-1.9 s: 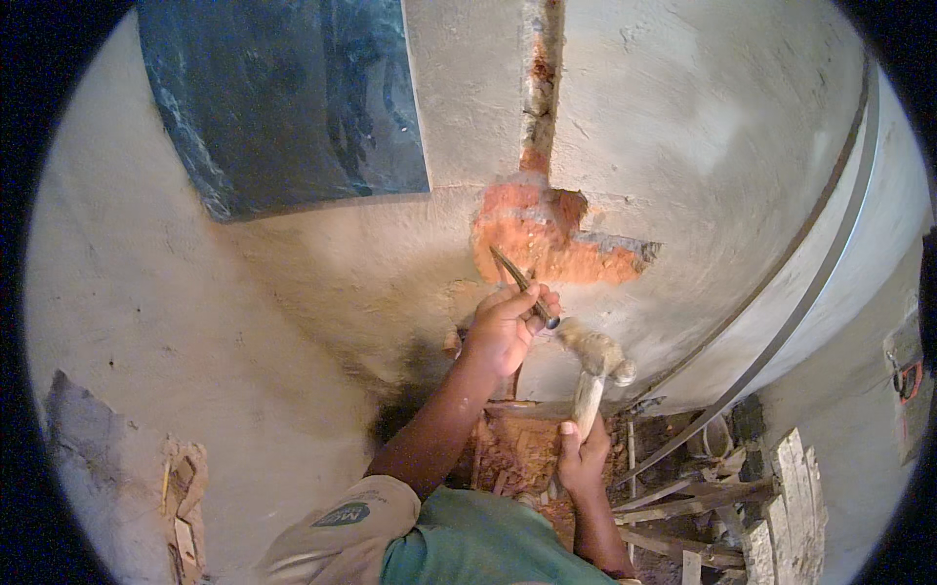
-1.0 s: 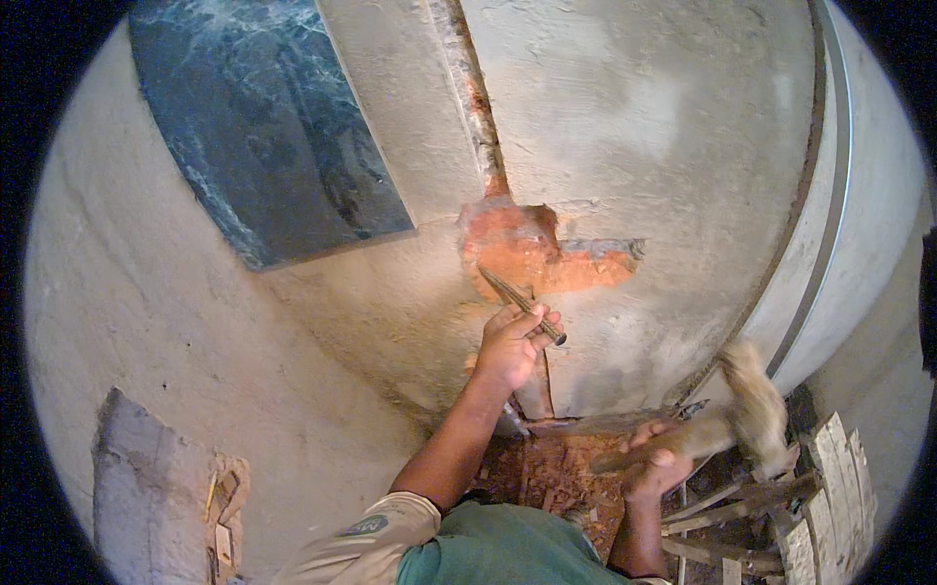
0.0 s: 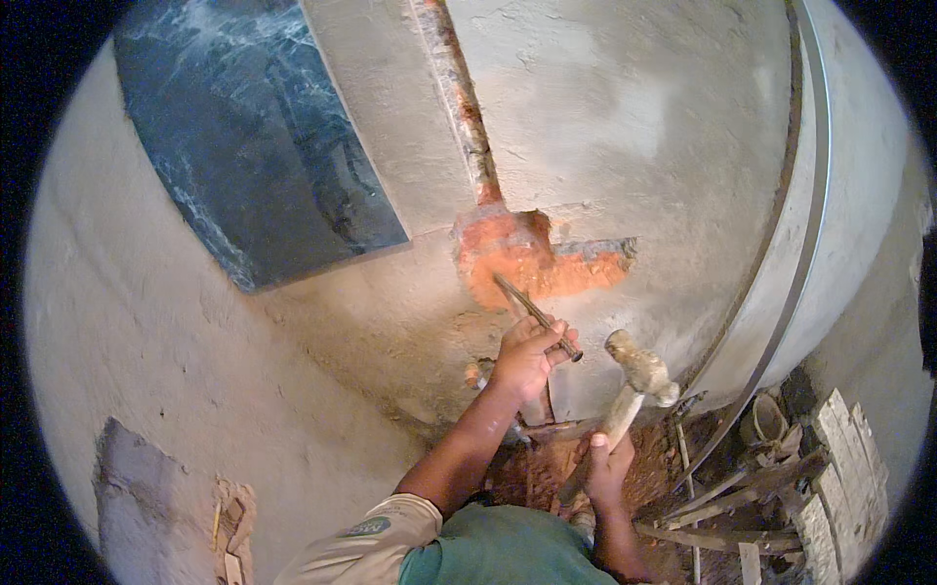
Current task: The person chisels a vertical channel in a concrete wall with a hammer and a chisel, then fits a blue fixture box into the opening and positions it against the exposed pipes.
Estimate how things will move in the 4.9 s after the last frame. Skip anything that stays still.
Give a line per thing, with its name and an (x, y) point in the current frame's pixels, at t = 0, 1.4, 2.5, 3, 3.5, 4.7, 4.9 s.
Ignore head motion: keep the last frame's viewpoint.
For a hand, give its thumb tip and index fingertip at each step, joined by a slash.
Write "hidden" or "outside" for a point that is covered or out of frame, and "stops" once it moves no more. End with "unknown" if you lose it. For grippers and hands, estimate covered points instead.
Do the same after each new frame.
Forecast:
wooden-handled hammer: (622, 412) (561, 412) (624, 373) (735, 413) (703, 429) (475, 427) (450, 424)
steel chisel: (537, 316) (511, 302) (510, 272) (523, 261) (509, 252) (463, 372) (475, 352)
left hand: (555, 325)/(556, 322) (511, 301)/(520, 298) (515, 274)/(520, 277) (530, 261)/(530, 263) (516, 248)/(524, 251) (493, 436)/(487, 399) (474, 429)/(467, 387)
right hand: (599, 434)/(598, 431) (560, 436)/(573, 409) (603, 398)/(594, 399) (703, 433)/(679, 392) (609, 426)/(613, 391) (489, 410)/(493, 414) (505, 373)/(512, 380)

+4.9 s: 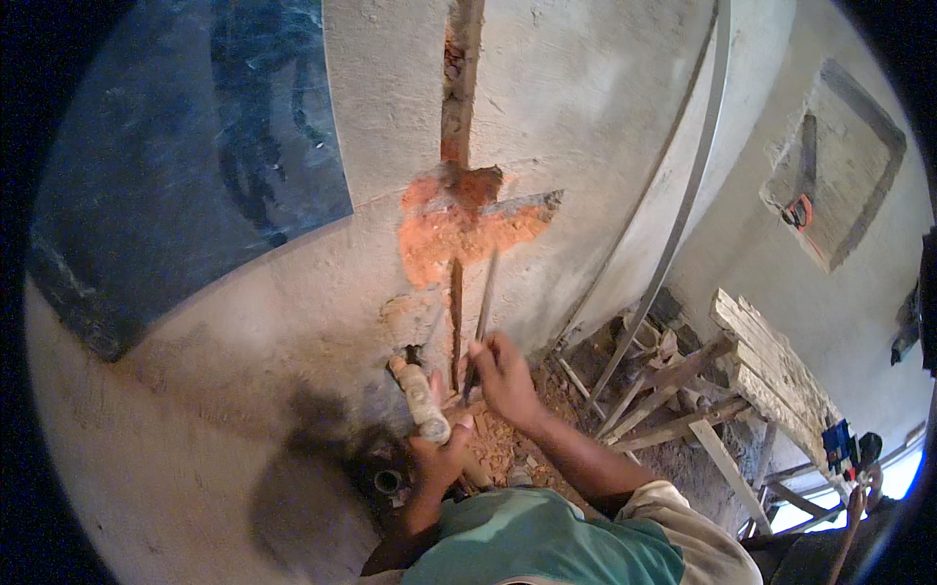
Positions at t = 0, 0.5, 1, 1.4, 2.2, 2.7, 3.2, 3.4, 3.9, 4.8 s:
wooden-handled hammer: (435, 427) (400, 437) (396, 436) (415, 428) (648, 362) (753, 331) (761, 341) (743, 336) stops
steel chisel: (480, 329) (445, 289) (463, 283) (532, 326) (802, 391) (833, 390) stops
blue valve fixture box: (839, 446) (839, 446) (839, 446) (839, 446) (839, 446) (839, 446) (839, 441) (837, 443) (837, 442) (844, 358)
left hand: (463, 421)/(434, 380) (439, 425)/(418, 384) (431, 428)/(413, 389) (456, 427)/(445, 394) (707, 367)/(701, 356) (771, 345)/(770, 332) (785, 358)/(786, 341) (816, 398)/(812, 390) (837, 415)/(827, 428) (835, 330)/(837, 343)
right hand: (474, 347)/(478, 354) (449, 312)/(443, 298) (464, 305)/(456, 292) (517, 353)/(519, 347) (774, 410)/(778, 411) (832, 454)/(845, 463) (839, 448)/(846, 448) (834, 454)/(844, 453) (835, 454)/(847, 451) (846, 399)/(858, 379)

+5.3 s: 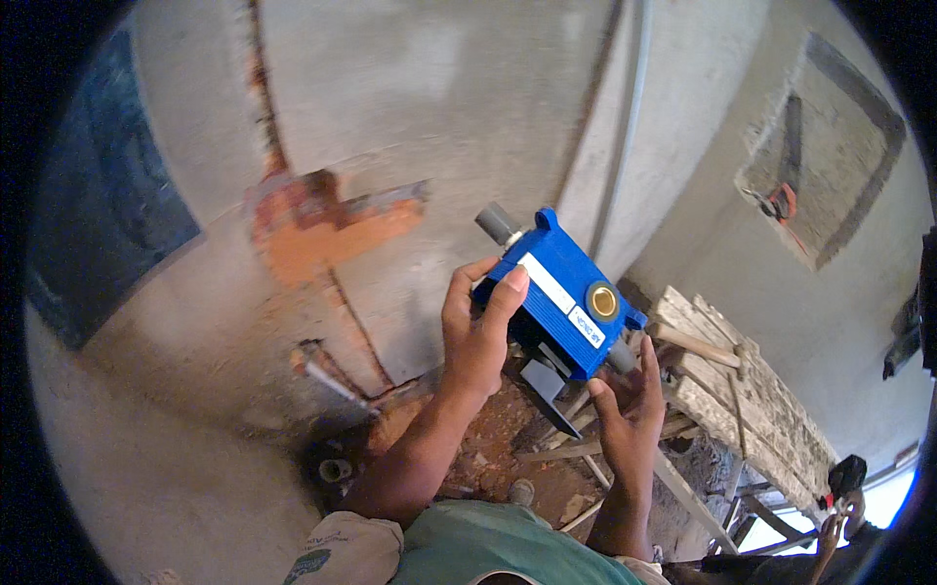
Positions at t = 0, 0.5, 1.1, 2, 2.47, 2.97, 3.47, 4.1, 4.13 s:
blue valve fixture box: (559, 303) (407, 310) (308, 254) (299, 213) (304, 218) (326, 220) (313, 225) stops
left hand: (518, 276)/(507, 268) (402, 310)/(349, 283) (333, 258)/(264, 261) (322, 217)/(257, 225) (313, 238)/(255, 226) (328, 290)/(331, 287) (318, 284)/(314, 274) (314, 290)/(312, 281) (313, 292)/(311, 282)
right hand: (597, 387)/(650, 343) (429, 383)/(466, 310) (345, 302)/(353, 264) (337, 253)/(337, 236) (340, 240)/(334, 235) (348, 229)/(341, 225) (308, 243)/(330, 193) (327, 228)/(329, 181) (328, 228)/(329, 181)

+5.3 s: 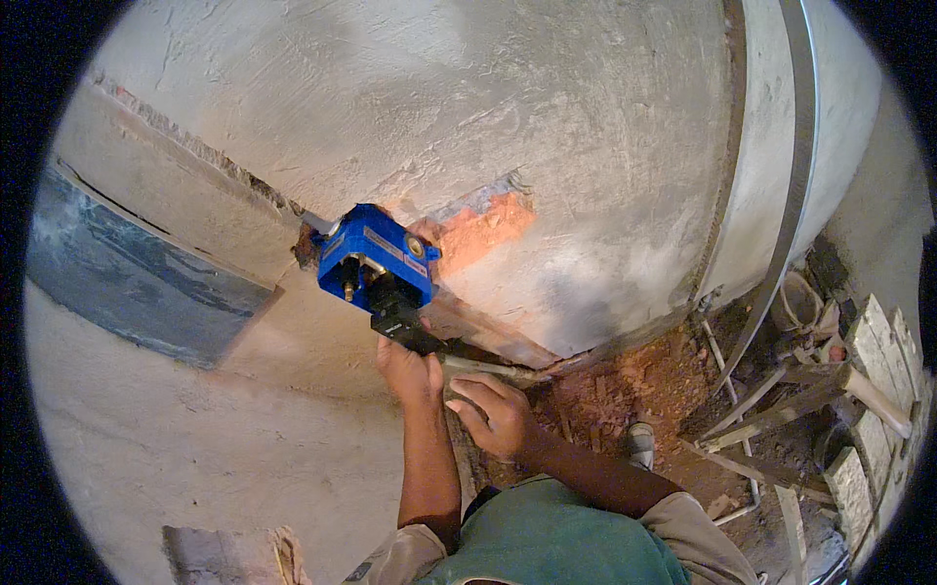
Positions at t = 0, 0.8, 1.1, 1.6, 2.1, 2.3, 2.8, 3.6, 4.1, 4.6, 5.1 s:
blue valve fixture box: (375, 263) (403, 253) (415, 249) (383, 261) (377, 266) (377, 268) (382, 262) (400, 255) (400, 248) (390, 252) (408, 242)
left hand: (406, 323)/(402, 312) (416, 312)/(423, 301) (420, 310)/(424, 298) (409, 318)/(415, 305) (403, 325)/(404, 311) (406, 325)/(407, 312) (411, 321)/(411, 308) (418, 313)/(420, 303) (427, 307)/(426, 297) stops
right hand: (461, 405)/(462, 387) (463, 332)/(463, 313) (441, 334)/(440, 310) (423, 333)/(425, 293) (418, 338)/(419, 291) (419, 337)/(421, 292) (422, 336)/(425, 281) (425, 322)/(433, 270) (426, 320)/(430, 266) (396, 301)/(400, 247) (427, 240)/(417, 222)

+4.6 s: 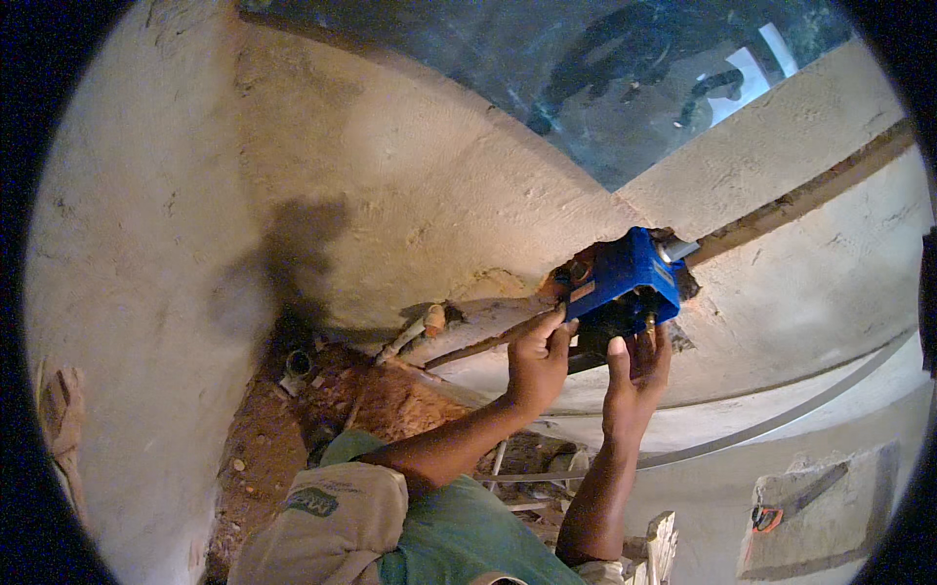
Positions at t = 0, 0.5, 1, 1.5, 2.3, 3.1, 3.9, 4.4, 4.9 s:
blue valve fixture box: (624, 285) (617, 282) (621, 281) (617, 272) (614, 269) (547, 234) (574, 261) (626, 287) (621, 295)
left hand: (567, 326)/(569, 316) (559, 321)/(563, 312) (557, 314)/(558, 304) (547, 301)/(549, 293) (539, 285)/(545, 282) (513, 301)/(510, 291) (532, 314)/(540, 303) (561, 326)/(566, 312) (567, 339)/(567, 312)
right hand: (625, 340)/(657, 315) (641, 312)/(649, 296) (649, 305)/(658, 294) (620, 329)/(642, 305) (625, 324)/(642, 307) (534, 428)/(552, 411) (615, 361)/(636, 340) (607, 299)/(692, 292) (609, 284)/(682, 295)

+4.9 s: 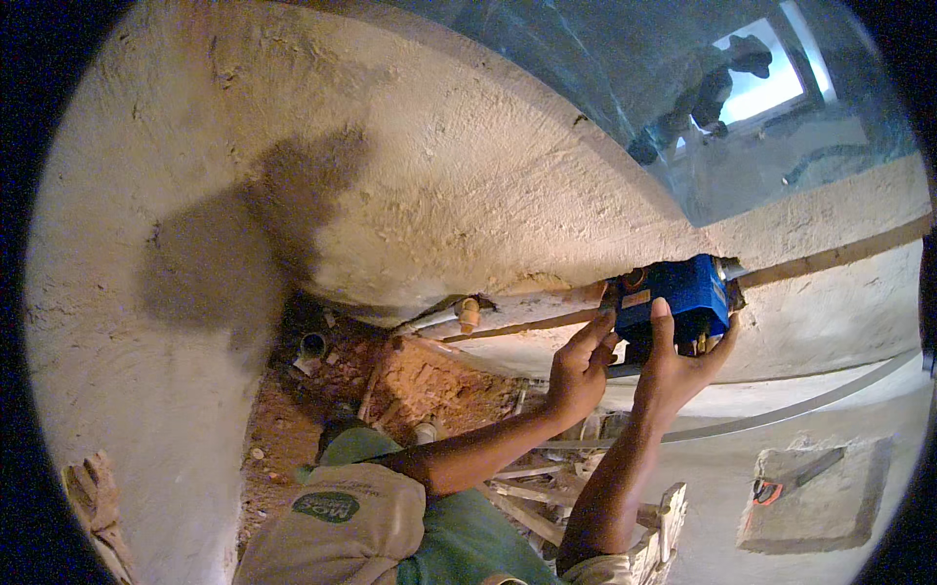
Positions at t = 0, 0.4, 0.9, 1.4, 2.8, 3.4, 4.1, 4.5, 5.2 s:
blue valve fixture box: (672, 303) (667, 304) (668, 304) (668, 301) (663, 542) outside outside outside outside
left hand: (613, 339)/(613, 312) (598, 341)/(603, 324) (606, 328)/(608, 311) (610, 338)/(611, 312) (636, 523)/(642, 506) outside outside/(648, 582) (660, 568)/(662, 562) (638, 546)/(636, 533)
right hand: (669, 301)/(731, 309) (670, 303)/(732, 308) (670, 299)/(730, 304) (658, 296)/(728, 304) (662, 566)/(671, 554) outside outside (666, 583)/(672, 579) outside

